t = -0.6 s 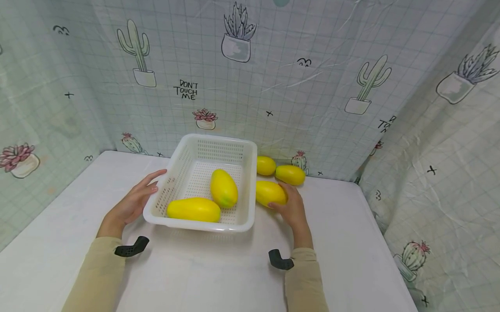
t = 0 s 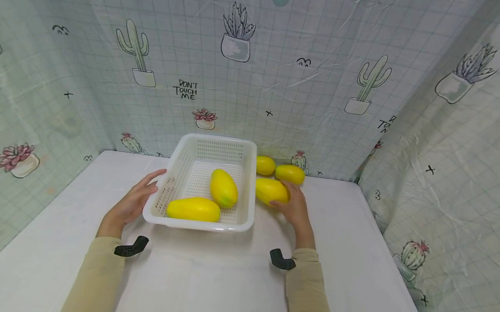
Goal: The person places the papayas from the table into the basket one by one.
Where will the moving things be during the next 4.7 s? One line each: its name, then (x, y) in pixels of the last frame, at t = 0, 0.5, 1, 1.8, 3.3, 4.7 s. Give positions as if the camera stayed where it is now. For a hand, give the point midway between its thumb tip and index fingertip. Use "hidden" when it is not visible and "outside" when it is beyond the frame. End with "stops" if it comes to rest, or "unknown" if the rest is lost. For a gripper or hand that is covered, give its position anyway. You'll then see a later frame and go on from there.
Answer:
yellow papaya: (270, 192) (272, 190) (274, 188) (278, 184) (275, 181) (270, 181)

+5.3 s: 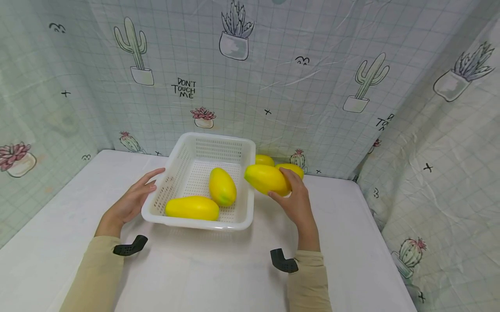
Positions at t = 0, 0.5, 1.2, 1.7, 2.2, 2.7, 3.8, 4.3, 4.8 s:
yellow papaya: (267, 179) (266, 178) (265, 177) (262, 176) (260, 176) (257, 175) (253, 175) (250, 176) (248, 176)
right hand: (273, 181) (272, 180) (271, 180) (269, 179) (267, 179) (267, 178) (263, 178) (260, 178) (258, 180)

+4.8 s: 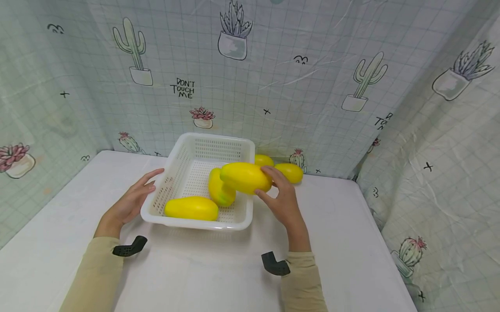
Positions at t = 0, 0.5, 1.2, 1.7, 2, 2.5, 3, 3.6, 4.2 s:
yellow papaya: (245, 178) (243, 179) (240, 178) (237, 179) (220, 206) stops

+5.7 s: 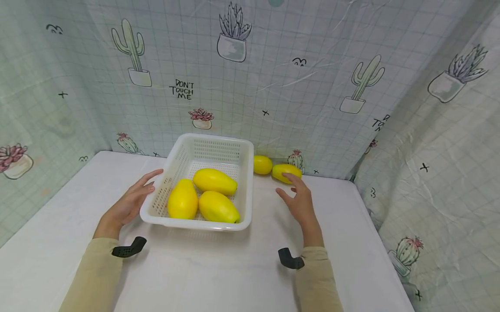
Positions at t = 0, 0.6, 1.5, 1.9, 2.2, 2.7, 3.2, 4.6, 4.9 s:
right hand: (278, 182) (282, 182) (286, 181) (287, 179) (287, 178) (289, 177) (291, 177) stops

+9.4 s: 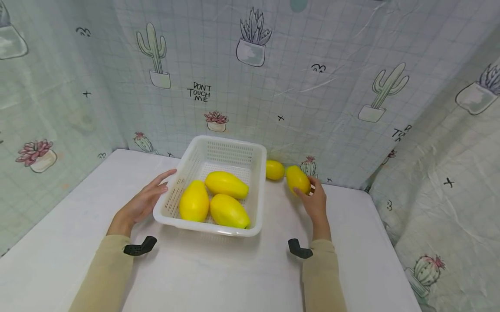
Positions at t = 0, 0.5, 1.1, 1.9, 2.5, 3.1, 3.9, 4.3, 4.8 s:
yellow papaya: (298, 181) (295, 179) (293, 176) (288, 172) (283, 171) (277, 171) (267, 172) (264, 174) (261, 173)
right hand: (300, 182) (298, 180) (295, 178) (292, 174) (286, 173) (280, 173) (270, 174) (267, 175) (264, 175)

